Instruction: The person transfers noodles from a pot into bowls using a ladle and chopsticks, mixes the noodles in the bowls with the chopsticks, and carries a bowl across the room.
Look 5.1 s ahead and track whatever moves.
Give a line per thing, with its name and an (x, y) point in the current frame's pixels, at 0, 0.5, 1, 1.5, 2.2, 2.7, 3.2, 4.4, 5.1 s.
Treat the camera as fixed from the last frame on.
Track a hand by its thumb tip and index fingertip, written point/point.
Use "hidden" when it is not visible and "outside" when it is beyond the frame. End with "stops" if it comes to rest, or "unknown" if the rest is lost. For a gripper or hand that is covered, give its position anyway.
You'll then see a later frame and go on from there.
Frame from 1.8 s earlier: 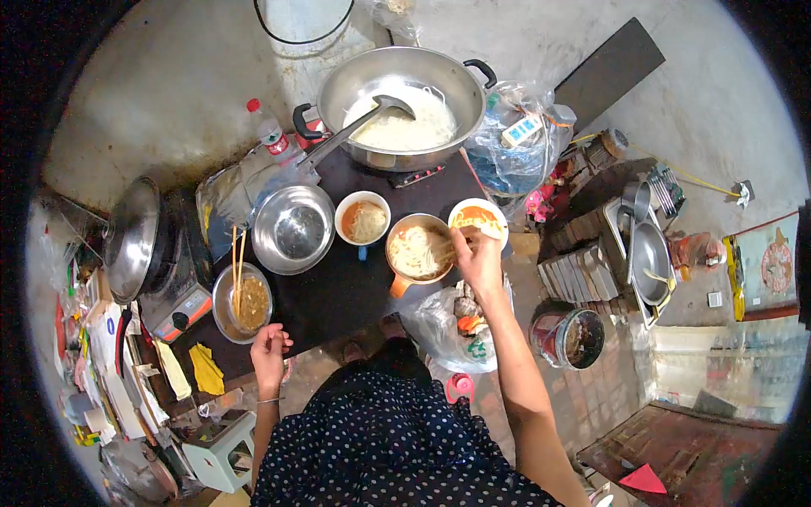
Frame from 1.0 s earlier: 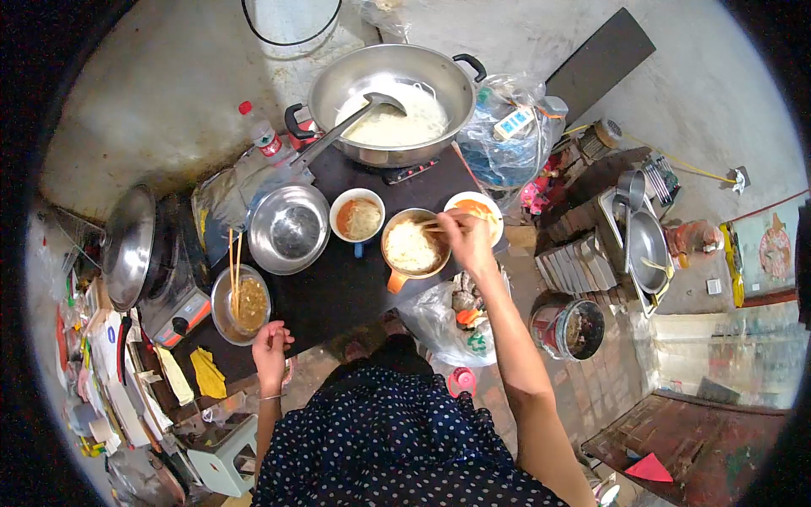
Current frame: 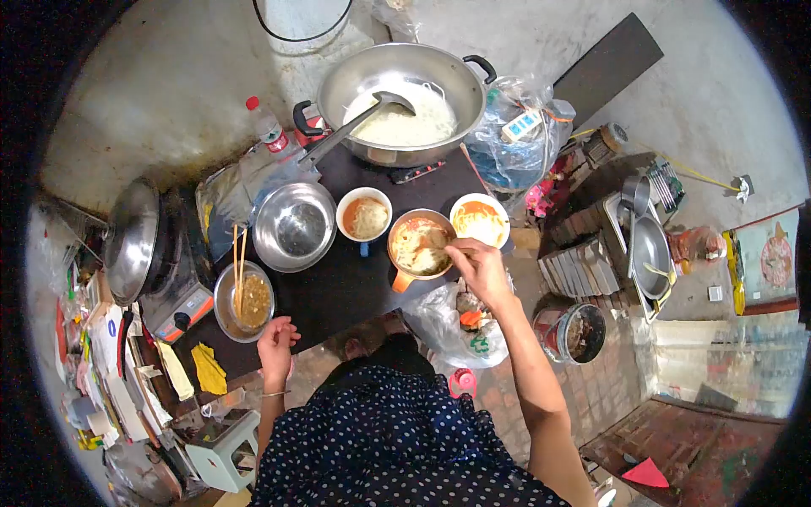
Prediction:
pair of wooden chopsticks: (450, 250) (450, 253) (446, 238) (474, 240) (462, 239) (455, 247) (443, 260) (378, 210) (370, 228)
blue-handled mug of noodles: (364, 215) (364, 215) (364, 215) (364, 215) (364, 215) (364, 215) (364, 215) (364, 215) (351, 240)
left hand: (285, 327)/(289, 320) (284, 327)/(288, 321) (286, 326)/(289, 320) (281, 329)/(285, 323) (282, 328)/(286, 322) (270, 342)/(273, 339) (280, 353)/(283, 351) (363, 266)/(360, 257) (348, 273)/(351, 279)
right hand: (453, 250)/(454, 249) (454, 246)/(451, 252) (448, 242)/(446, 244) (485, 231)/(479, 238) (469, 239)/(467, 242) (462, 244)/(461, 245) (450, 257)/(450, 259) (376, 195)/(381, 201) (362, 220)/(365, 228)

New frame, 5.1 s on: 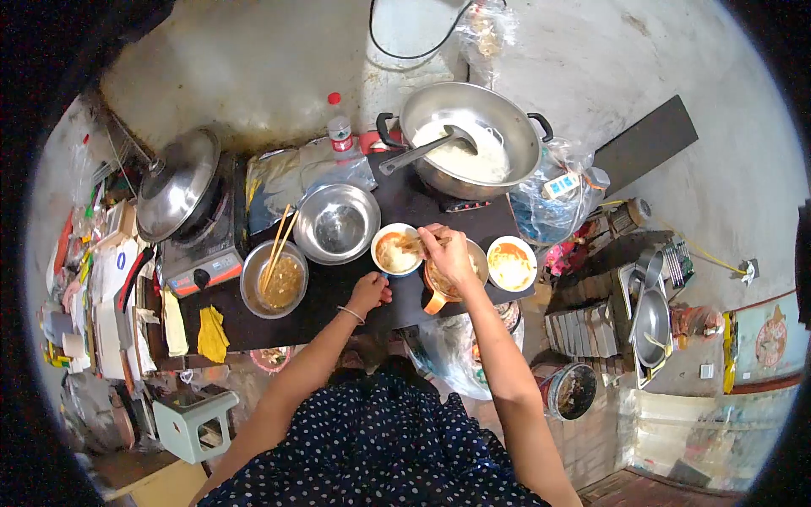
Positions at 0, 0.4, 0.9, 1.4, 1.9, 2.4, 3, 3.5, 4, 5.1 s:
pair of wooden chopsticks: (427, 241) (400, 272) (392, 273) (396, 297) (394, 288) (414, 271) (370, 271) (390, 294) (395, 301) (394, 270)
blue-handled mug of noodles: (398, 250) (385, 276) (378, 283) stops
left hand: (385, 279)/(387, 286) (368, 303)/(370, 309) (362, 311)/(367, 316) stops
right hand: (423, 232)/(422, 240) (398, 274)/(402, 272) (388, 269)/(390, 275) (400, 295)/(402, 295) (397, 294)/(401, 291) (430, 258)/(426, 264) (373, 273)/(378, 270) (394, 300)/(396, 296) (397, 293)/(396, 296) (403, 260)/(401, 267)

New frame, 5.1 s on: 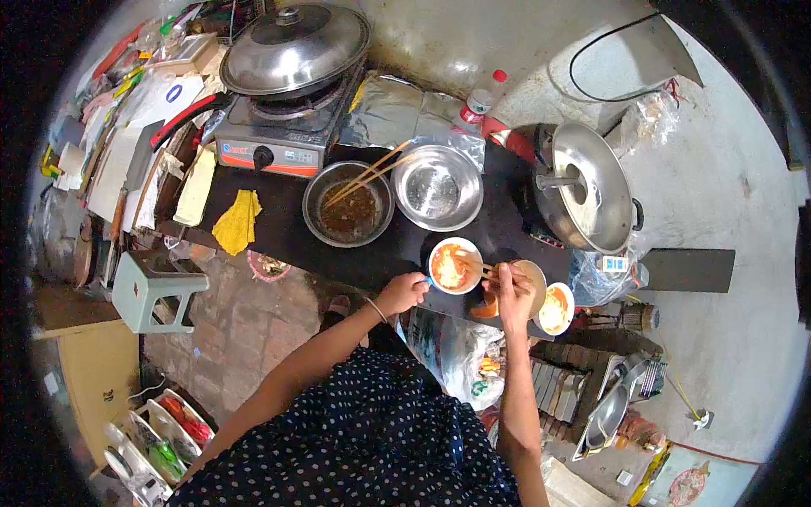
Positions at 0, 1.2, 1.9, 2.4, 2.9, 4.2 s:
pair of wooden chopsticks: (489, 270) (485, 284) (484, 284) (491, 290) (591, 358) (593, 321)
left hand: (426, 284)/(424, 291) (426, 284)/(424, 290) (424, 287)/(426, 289) (424, 286)/(420, 286) (669, 416)/(627, 430) (548, 332)/(545, 319)
right hand: (504, 267)/(495, 270) (496, 286)/(494, 288) (489, 284)/(485, 284) (493, 295)/(487, 297) (604, 367)/(596, 364) (602, 319)/(593, 321)

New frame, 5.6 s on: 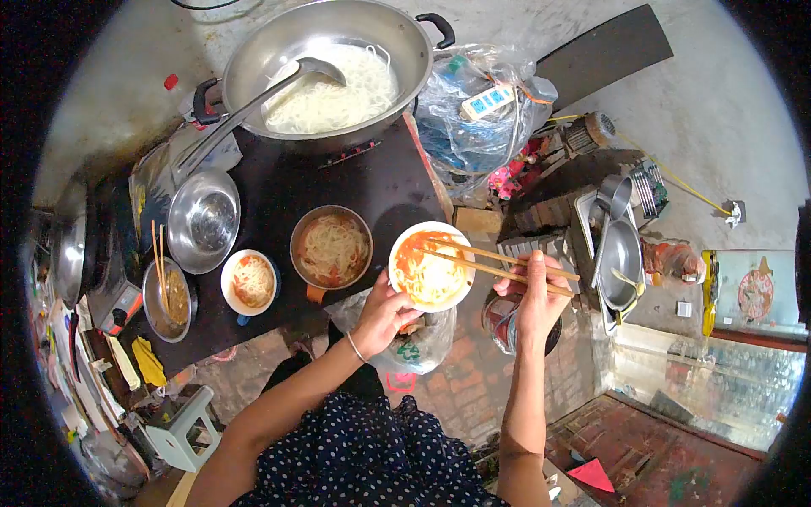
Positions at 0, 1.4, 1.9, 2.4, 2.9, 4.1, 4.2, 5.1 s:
pair of wooden chopsticks: (499, 264) (381, 475) (451, 475) (474, 467) (498, 446) (517, 467) (515, 467) (484, 491)
white bowl of noodles: (431, 266) (339, 452) (382, 458) (401, 446) (428, 439) (443, 446) (440, 448) (413, 454)
left hand: (413, 301)/(409, 267) (323, 483)/(315, 454) (363, 490)/(360, 458) (381, 479)/(375, 447) (409, 471)/(406, 440) (421, 478)/(420, 446) (418, 479)/(416, 448) (390, 486)/(386, 453)
right hand: (540, 256)/(525, 260) (417, 483)/(409, 476) (499, 479)/(488, 475) (518, 470)/(508, 467) (537, 447)/(531, 450) (557, 473)/(549, 468) (555, 473)/(546, 468) (522, 497)/(515, 492)

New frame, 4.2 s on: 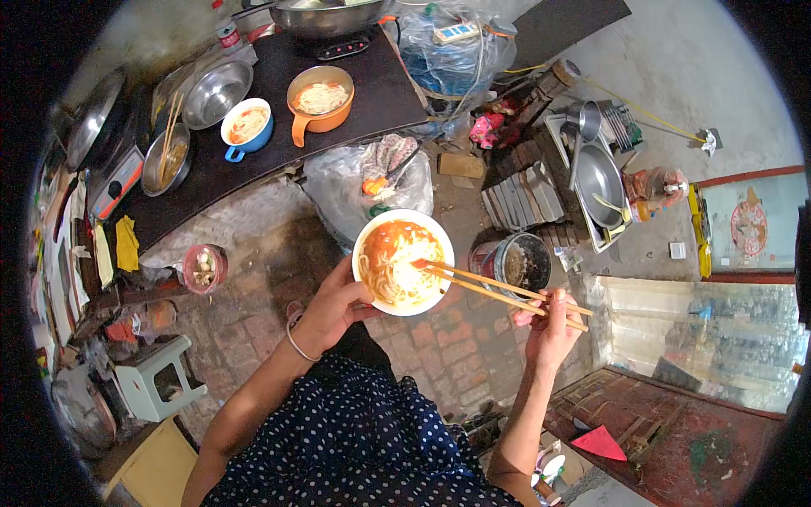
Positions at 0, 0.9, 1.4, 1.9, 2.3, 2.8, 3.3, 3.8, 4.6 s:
pair of wooden chopsticks: (504, 292) (462, 304) (455, 307) (471, 323) (576, 389) (598, 352) (570, 383) (602, 294) (558, 229)
white bowl of noodles: (403, 262) (364, 261) (356, 263) (333, 282) (326, 317) (344, 320) (377, 309) (393, 269) (217, 248)
left hand: (370, 290)/(373, 254) (331, 293)/(336, 257) (321, 297)/(327, 258) (287, 327)/(299, 270) (268, 369)/(278, 294) (285, 367)/(292, 295) (320, 353)/(321, 286) (347, 303)/(356, 257) (196, 306)/(207, 271)
right hand: (561, 295)/(547, 293) (520, 304)/(508, 302) (500, 307)/(495, 306) (575, 323)/(547, 320) (658, 328)/(621, 338) (658, 292)/(622, 311) (642, 321)/(614, 329) (631, 307)/(621, 309) (576, 253)/(573, 257)

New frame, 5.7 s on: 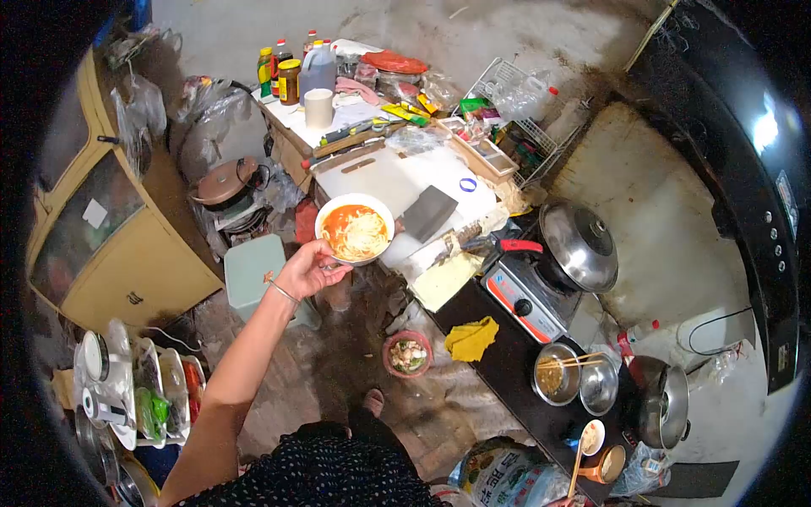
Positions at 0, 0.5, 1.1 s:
pair of wooden chopsticks: hidden (525, 358) (395, 247)

